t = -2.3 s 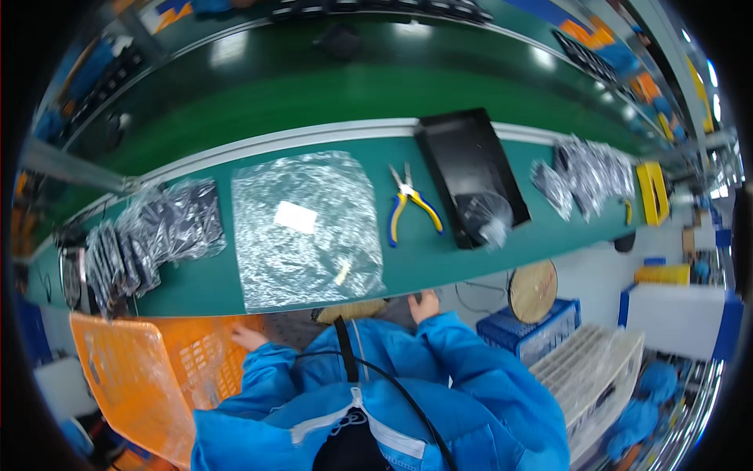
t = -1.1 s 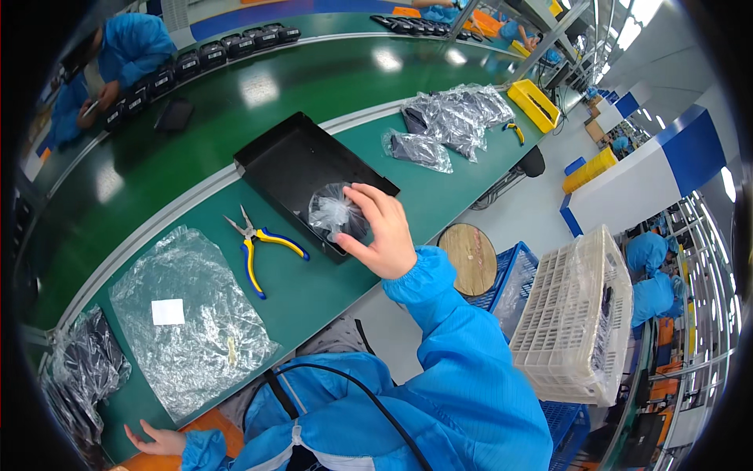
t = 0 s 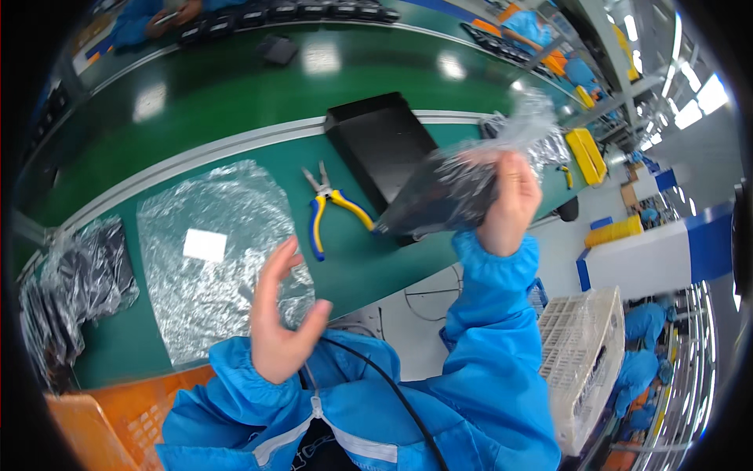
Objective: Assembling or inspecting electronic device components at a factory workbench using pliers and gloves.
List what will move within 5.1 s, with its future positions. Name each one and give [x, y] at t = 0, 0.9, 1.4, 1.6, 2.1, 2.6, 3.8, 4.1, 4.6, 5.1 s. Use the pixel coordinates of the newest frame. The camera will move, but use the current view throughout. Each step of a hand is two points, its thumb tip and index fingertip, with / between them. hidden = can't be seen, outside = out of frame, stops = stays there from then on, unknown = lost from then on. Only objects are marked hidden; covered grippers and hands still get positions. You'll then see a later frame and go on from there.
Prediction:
clear plastic bag for small black parts: [459, 185] [429, 225] [435, 237] [440, 237] [475, 230] [484, 215] [335, 268] [411, 227] [487, 161] [492, 145]
black rectangular tray: [386, 159] [386, 159] [386, 159] [386, 159] [386, 159] [386, 159] [392, 171] [455, 181] [561, 164] [621, 164]
left hand: [323, 306]/[295, 244] [430, 289]/[395, 220] [433, 292]/[398, 227] [432, 293]/[396, 233] [433, 302]/[431, 255] [399, 328]/[405, 305] [405, 301]/[353, 227] [498, 263]/[461, 187] [563, 185]/[519, 113] [552, 162]/[518, 105]
right hand: [508, 153]/[481, 162] [499, 254]/[475, 208] [459, 259]/[436, 232] [448, 261]/[421, 236] [485, 248]/[457, 220] [513, 232]/[492, 216] [433, 217]/[451, 209] [501, 231]/[487, 232] [578, 225]/[566, 214] [625, 209]/[617, 210]

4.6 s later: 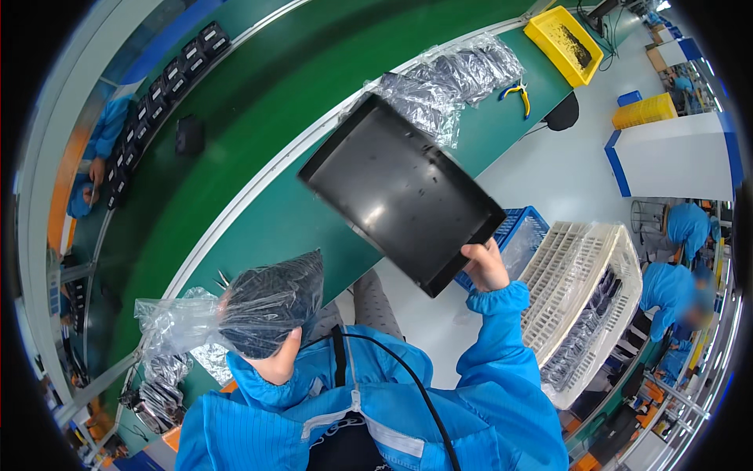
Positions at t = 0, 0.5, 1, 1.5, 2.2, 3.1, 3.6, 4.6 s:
clear plastic bag for small black parts: [253, 310] [290, 227] [349, 141] [359, 117] [378, 109] [374, 121] [354, 164] [279, 361]
black rectangular tray: [402, 194] [577, 111] [598, 60] [593, 38] [576, 51] [596, 55] [516, 84] [287, 226]
left hand: [294, 333]/[235, 291] [323, 265]/[274, 207] [382, 170]/[332, 124] [394, 137]/[333, 108] [410, 123]/[354, 104] [405, 142]/[348, 112] [389, 198]/[338, 157] [310, 375]/[264, 364]
right hand: [465, 246]/[458, 224] [603, 164]/[593, 161] [610, 82]/[613, 91] [585, 51]/[603, 58] [575, 68]/[576, 59] [616, 98]/[610, 100] [571, 135]/[568, 123] [347, 243]/[334, 262]

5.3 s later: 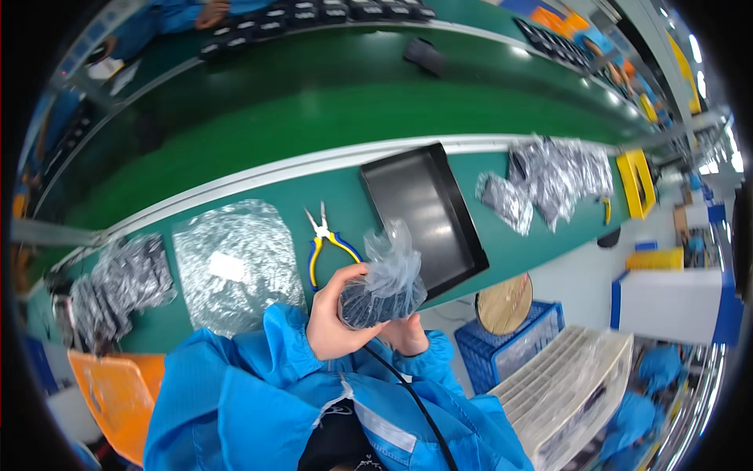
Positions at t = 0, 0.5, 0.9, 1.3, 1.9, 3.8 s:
clear plastic bag for small black parts: [384, 286] [434, 306] [469, 286] [472, 279] [470, 260] [458, 216]
left hand: [384, 321]/[369, 269] [392, 359]/[383, 304] [343, 352]/[344, 333] [341, 352]/[344, 337] [331, 343]/[335, 330] [313, 333]/[315, 321]
right hand: [419, 317]/[378, 281] [455, 329]/[428, 298] [501, 305]/[489, 286] [503, 290]/[499, 273] [509, 255]/[519, 247] [497, 146]/[518, 147]

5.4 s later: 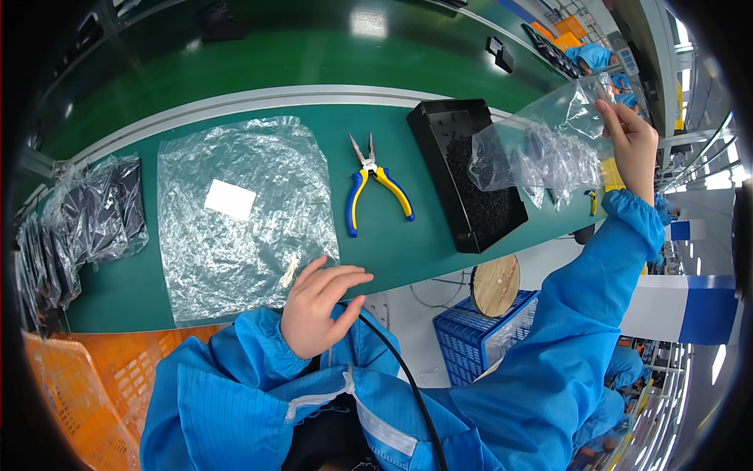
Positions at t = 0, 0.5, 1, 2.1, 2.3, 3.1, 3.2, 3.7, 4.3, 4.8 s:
clear plastic bag for small black parts: [539, 141] [559, 144] [523, 187] [535, 194] stops
small clear plastic sleeve: hidden hidden [112, 210] [112, 210] [112, 210] [181, 224] [187, 209] [174, 196] [111, 216] [111, 216]
dark navy FUDO device cover: hidden hidden hidden hidden hidden [184, 248] [183, 240] [232, 214] [238, 201] [214, 214]
dark navy FUDO device cover: hidden hidden hidden hidden hidden hidden hidden [238, 233] [266, 196] [250, 202]
right hand: [600, 106]/[601, 110] [604, 182]/[594, 177] [549, 219]/[541, 214] [331, 210]/[333, 175] [323, 216]/[322, 182] [195, 253]/[195, 200] [200, 262]/[197, 199] [223, 261]/[217, 201] [242, 177]/[221, 207] [240, 191]/[226, 225]

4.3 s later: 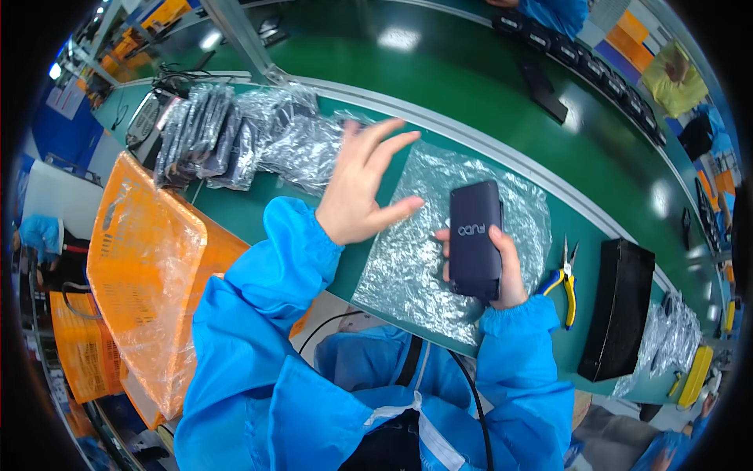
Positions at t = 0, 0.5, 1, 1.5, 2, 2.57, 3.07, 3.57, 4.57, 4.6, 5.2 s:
dark navy FUDO device cover: [475, 237] [450, 233] [427, 165] [472, 215] [482, 218] [456, 189] [449, 196] [438, 198] [463, 209] [462, 209] [474, 235]
dark navy FUDO device cover: [495, 247] [481, 243] [480, 231] [486, 239] [492, 247] stops
left hand: [416, 202]/[416, 136] [439, 196]/[443, 183] [391, 150]/[404, 134] [448, 182]/[462, 169] [496, 200]/[508, 193] [464, 175]/[478, 166] [454, 182]/[469, 184] [436, 191]/[451, 181] [464, 204]/[494, 205] [466, 204]/[497, 206] [487, 216]/[512, 220]
right hand: [496, 223]/[450, 228] [490, 233]/[448, 247] [463, 253]/[507, 209] [481, 258]/[484, 233] [536, 282]/[548, 266] [616, 300]/[620, 298] [619, 301]/[622, 307] [615, 306]/[618, 306] [628, 297]/[632, 297] [631, 293]/[634, 293] [530, 215]/[536, 201]

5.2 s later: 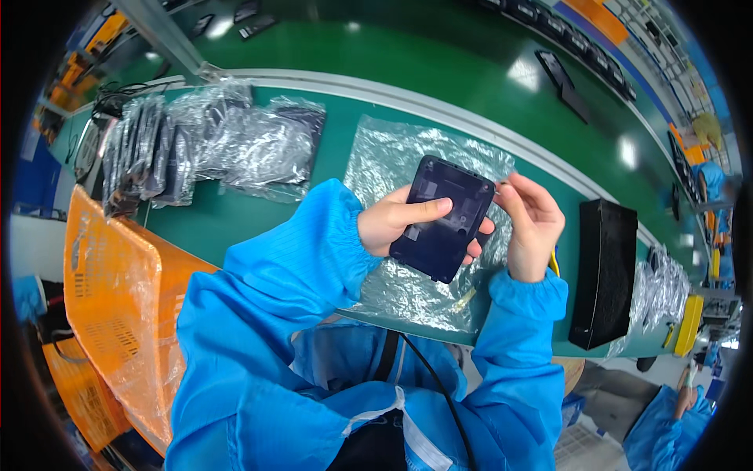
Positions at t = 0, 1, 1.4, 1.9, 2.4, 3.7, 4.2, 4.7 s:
yellow and blue long-nose pliers: [554, 261] [554, 261] [554, 261] [554, 261] [554, 261] [548, 245] [565, 260] [475, 226]
dark navy FUDO device cover: [442, 219] [451, 233] [452, 234] [454, 237] [454, 243] [427, 199] [437, 202] [436, 208]
left hand: [455, 197]/[484, 197] [464, 219]/[489, 217] [462, 222]/[490, 221] [463, 237]/[482, 232] [461, 223]/[485, 232] [437, 179]/[440, 145] [447, 186]/[460, 157] [446, 193]/[457, 168]
right hand: [504, 189]/[510, 172] [496, 213]/[519, 220] [495, 214]/[520, 225] [492, 223]/[510, 228] [493, 222]/[523, 234] [501, 271]/[561, 262] [530, 292]/[569, 266] [447, 270]/[496, 239]

